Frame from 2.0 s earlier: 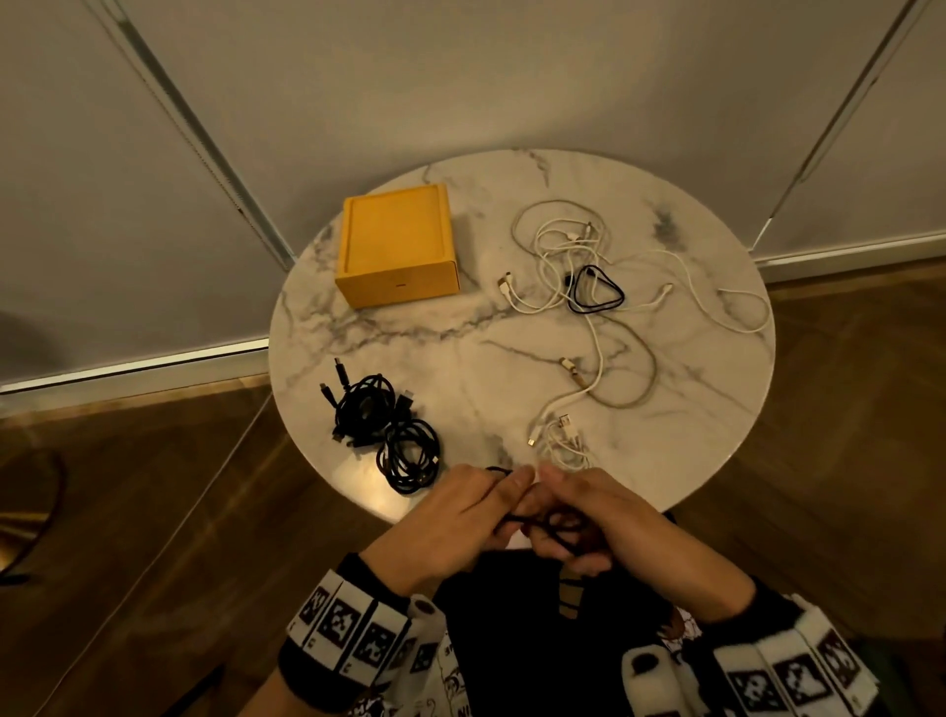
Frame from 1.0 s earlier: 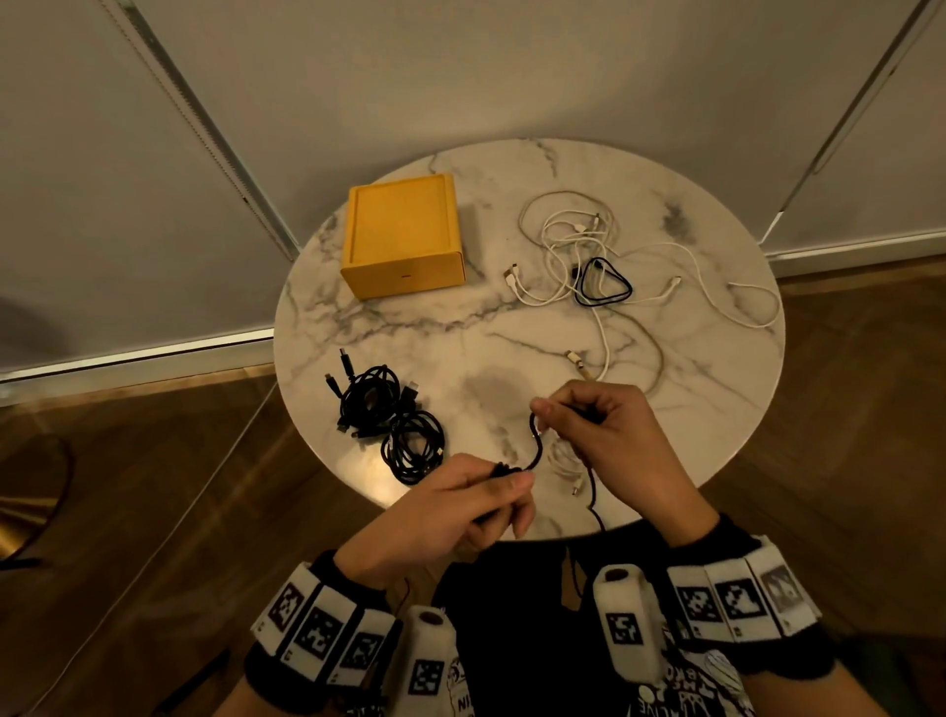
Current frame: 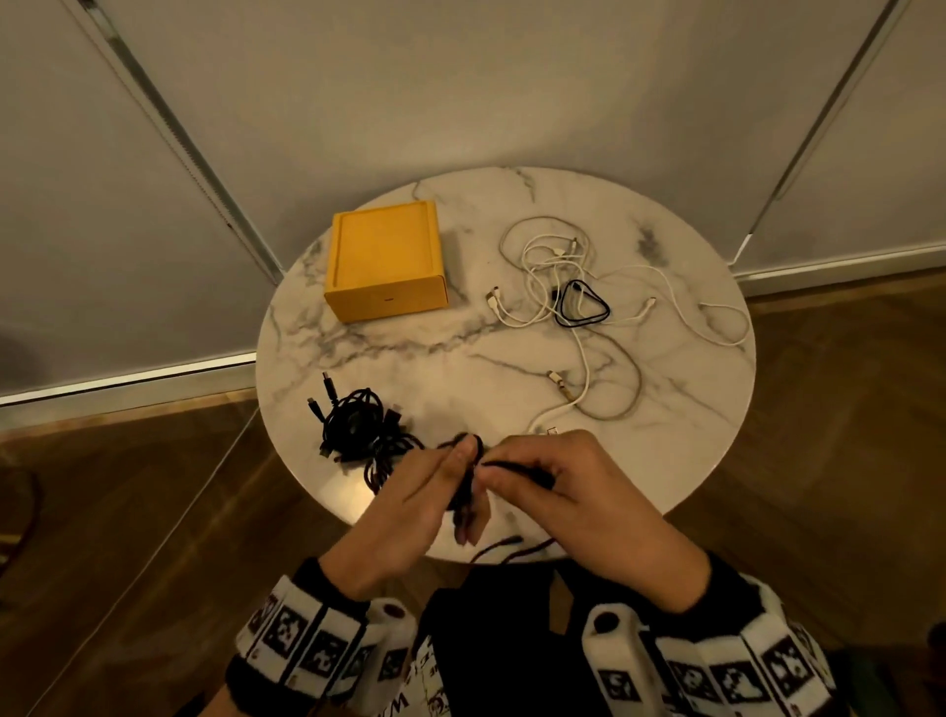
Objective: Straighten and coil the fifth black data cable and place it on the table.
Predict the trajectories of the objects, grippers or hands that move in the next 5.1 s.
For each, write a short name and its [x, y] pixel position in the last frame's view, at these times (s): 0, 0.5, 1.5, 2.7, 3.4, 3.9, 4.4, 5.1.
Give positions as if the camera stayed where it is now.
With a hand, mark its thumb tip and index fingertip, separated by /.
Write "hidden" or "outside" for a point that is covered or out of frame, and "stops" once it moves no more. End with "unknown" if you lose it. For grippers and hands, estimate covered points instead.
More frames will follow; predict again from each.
long black data cable: [467, 476] [473, 490] [473, 526] [442, 464] [465, 492] [473, 493] [477, 491] [489, 466]
left hand: [471, 433]/[488, 514] [481, 441]/[504, 516] [480, 471]/[504, 557] [432, 407]/[473, 433] [461, 461]/[482, 510] [483, 491]/[486, 519] [487, 481]/[482, 500] [476, 430]/[499, 422]
right hand: [479, 468]/[474, 497] [502, 438]/[516, 459] [488, 493]/[507, 481] [480, 471]/[457, 510] [480, 486]/[472, 507] [482, 502]/[479, 512] [480, 493]/[477, 495] [510, 460]/[502, 484]

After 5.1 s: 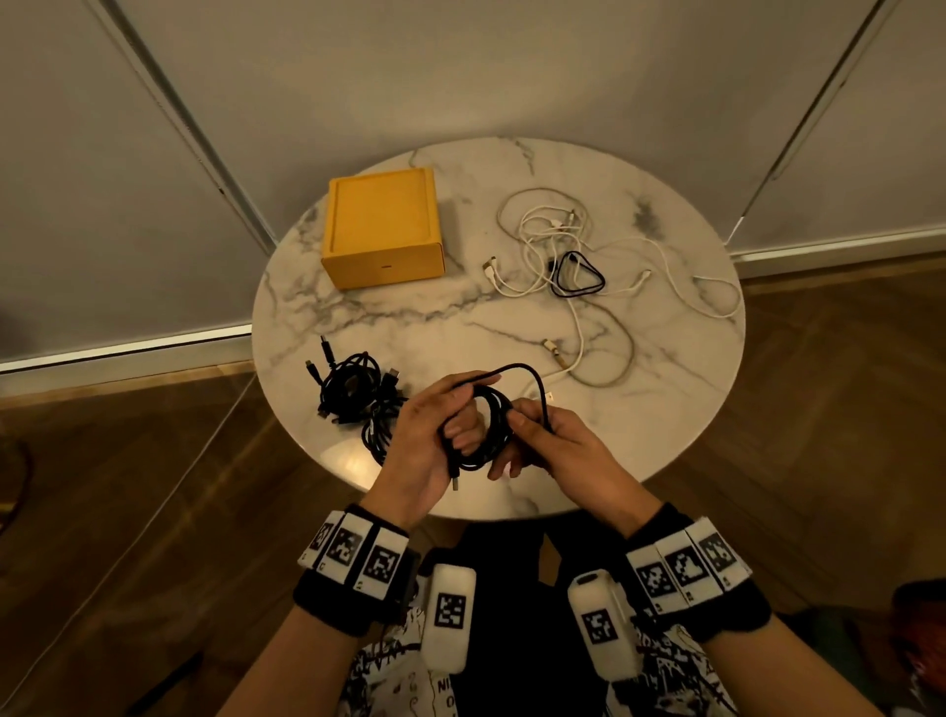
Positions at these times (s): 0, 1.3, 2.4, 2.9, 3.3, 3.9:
long black data cable: [486, 421] [486, 403] [505, 374] [503, 377] [483, 433] [562, 416]
left hand: [475, 385]/[497, 380] [472, 348]/[498, 351] [485, 330]/[504, 329] [474, 324]/[498, 329] [458, 397]/[483, 397] [549, 407]/[537, 410]
right hand: [506, 417]/[499, 438] [516, 386]/[517, 367] [493, 407]/[492, 389] [521, 427]/[515, 391] [494, 474]/[498, 468] [586, 412]/[587, 421]

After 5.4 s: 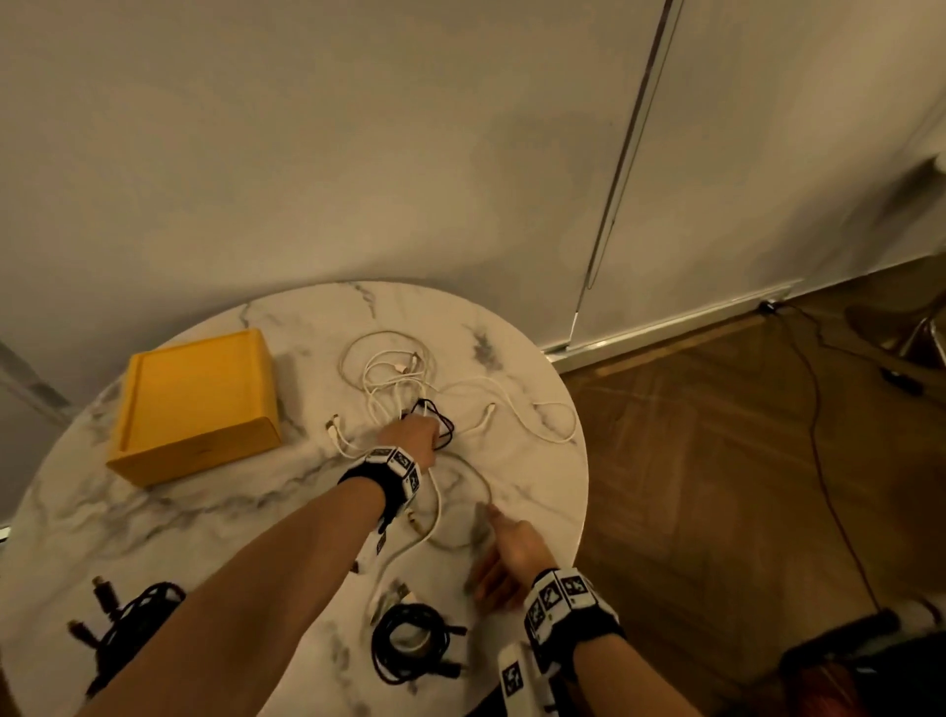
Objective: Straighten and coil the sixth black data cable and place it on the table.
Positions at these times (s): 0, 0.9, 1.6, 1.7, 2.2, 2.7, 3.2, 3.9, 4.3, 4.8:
short black data cable: [433, 423] [355, 439] [339, 546] [379, 576] [379, 516] [312, 545] [265, 546] outside outside outside
left hand: [428, 448]/[432, 438] [339, 398]/[332, 397] [313, 635]/[316, 653] outside [228, 599]/[230, 642] [290, 557]/[311, 595] [185, 537]/[223, 603] outside [194, 650]/[236, 611] outside
right hand: [494, 506]/[473, 581] [362, 472]/[367, 486] [414, 483]/[400, 483] [449, 458]/[434, 452] [517, 467]/[510, 466] [326, 546]/[328, 555] [345, 599]/[343, 599] [275, 670]/[304, 676] outside outside

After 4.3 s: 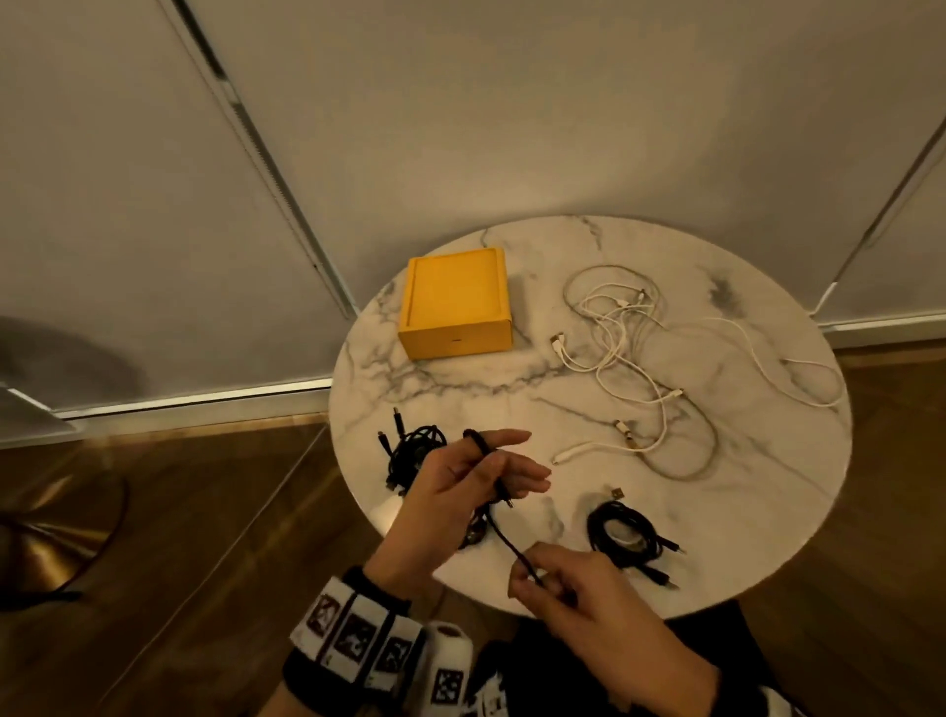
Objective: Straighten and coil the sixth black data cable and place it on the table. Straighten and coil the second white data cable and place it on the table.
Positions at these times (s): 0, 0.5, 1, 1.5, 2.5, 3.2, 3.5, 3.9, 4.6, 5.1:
short black data cable: [494, 510] [536, 567] [568, 567] [578, 526] [513, 568] [457, 508] [466, 508] hidden hidden [462, 508]
white data cable: [618, 368] [618, 368] [618, 368] [618, 368] [618, 368] [618, 368] [618, 368] [618, 368] [632, 383] [651, 295]
left hand: [498, 454]/[524, 439] [533, 542]/[528, 603] [569, 513]/[574, 529] [580, 493]/[580, 516] [503, 570]/[504, 558] [437, 495]/[433, 484] [450, 495]/[439, 482] [521, 472]/[516, 510] [605, 455]/[603, 446] [645, 292]/[615, 322]
right hand: [509, 581]/[514, 602] [549, 560]/[523, 557] [583, 520]/[593, 569] [611, 501]/[606, 509] [519, 573]/[512, 560] [500, 517]/[491, 497] [503, 525]/[493, 503] [572, 484]/[561, 471] [743, 498]/[730, 482] [677, 275]/[677, 291]

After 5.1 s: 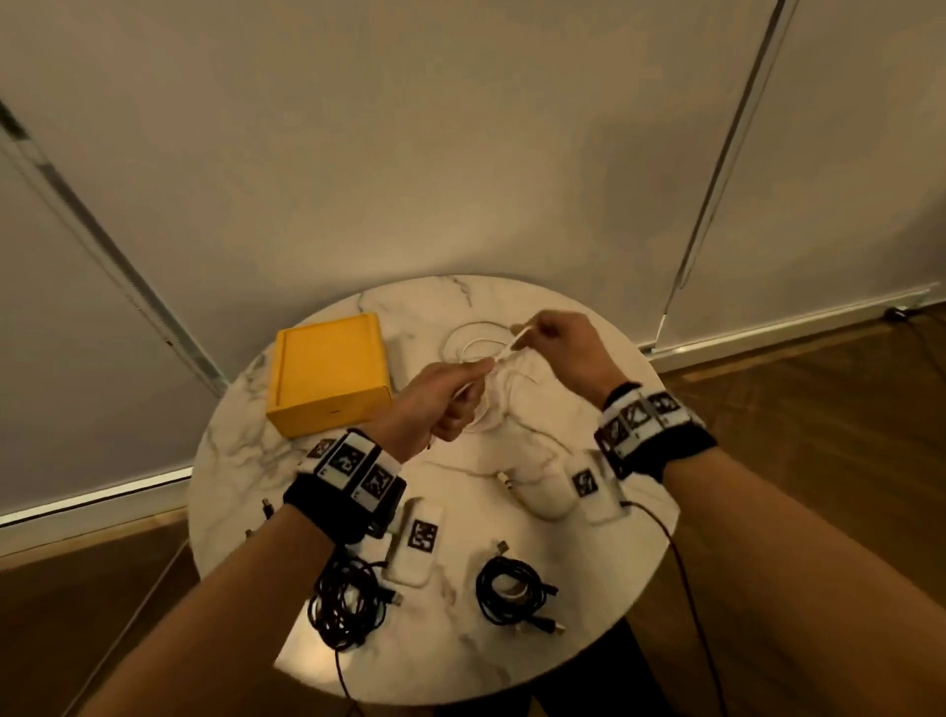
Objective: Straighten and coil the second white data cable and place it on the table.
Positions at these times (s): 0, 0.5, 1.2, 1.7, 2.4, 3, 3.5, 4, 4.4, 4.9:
white data cable: [500, 358] [440, 195] [381, 284] [388, 131] [345, 178] [353, 334] [460, 490] [410, 561] [400, 468] [394, 433]
left hand: [489, 359]/[464, 390] [306, 23]/[369, 35] [220, 170]/[244, 168] [334, 175]/[373, 257] [257, 70]/[336, 56] [278, 288]/[313, 292] [420, 567]/[408, 584] [420, 629]/[421, 654] [341, 568]/[367, 594] [349, 559]/[370, 592]
right hand: [518, 338]/[521, 351] [445, 252]/[455, 291] [434, 329]/[453, 359] [378, 46]/[383, 58] [323, 204]/[332, 265] [392, 324]/[394, 333] [503, 520]/[516, 517] [466, 517]/[473, 534] [446, 382]/[442, 372] [468, 331]/[482, 345]

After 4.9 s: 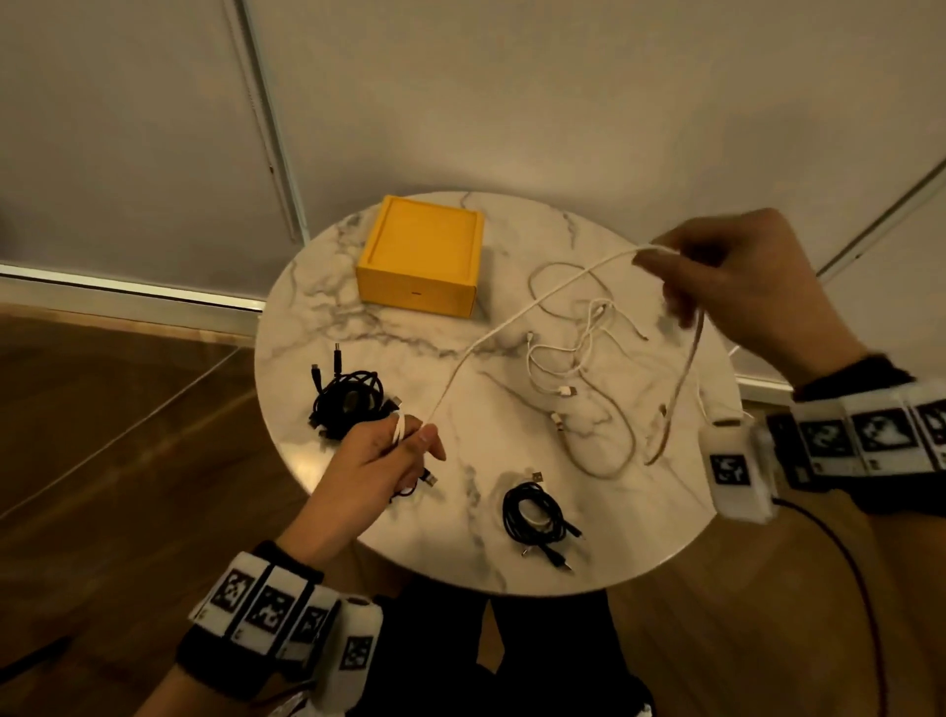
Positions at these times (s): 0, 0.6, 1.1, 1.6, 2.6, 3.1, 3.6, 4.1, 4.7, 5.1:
white data cable: [503, 327] [558, 494] [544, 501] [557, 508] [495, 461] [532, 572] [524, 595] [533, 574] [526, 500] [562, 485]
left hand: [432, 420]/[437, 458] [513, 537]/[498, 571] [526, 485]/[537, 528] [565, 450]/[626, 477] [476, 404]/[512, 402] [562, 530]/[543, 584] [559, 549]/[571, 648] [566, 529]/[591, 634] [555, 458]/[615, 500] [562, 416]/[641, 468]
right hand: [645, 247]/[647, 269] [702, 505]/[691, 511] [547, 509]/[534, 506] [576, 477]/[552, 497] [529, 538]/[509, 555] [545, 571]/[554, 586] [561, 572]/[555, 572] [554, 524]/[559, 527] [553, 483]/[518, 495] [551, 494]/[544, 523]

